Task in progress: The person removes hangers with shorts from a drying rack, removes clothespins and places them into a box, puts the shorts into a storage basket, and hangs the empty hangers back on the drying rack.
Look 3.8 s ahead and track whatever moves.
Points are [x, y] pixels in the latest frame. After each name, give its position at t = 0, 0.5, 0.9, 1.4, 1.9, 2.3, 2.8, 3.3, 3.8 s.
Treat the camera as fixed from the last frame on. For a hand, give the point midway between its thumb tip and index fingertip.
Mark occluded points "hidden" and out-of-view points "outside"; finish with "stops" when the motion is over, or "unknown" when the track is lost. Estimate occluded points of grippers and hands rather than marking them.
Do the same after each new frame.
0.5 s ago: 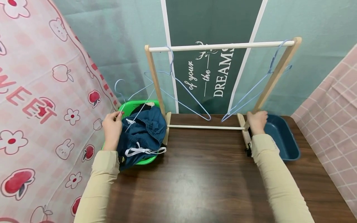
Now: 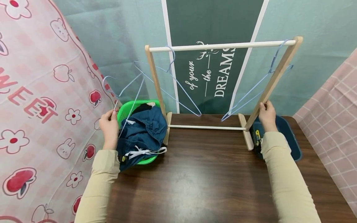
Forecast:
light blue wire hanger: [125, 104] [119, 97] [120, 89] [134, 89] [175, 97] [192, 101] [197, 99] [204, 96] hidden
left hand: [116, 110] [112, 107] [112, 104] [121, 104] [158, 114] [183, 112] [202, 98] [211, 89] unknown

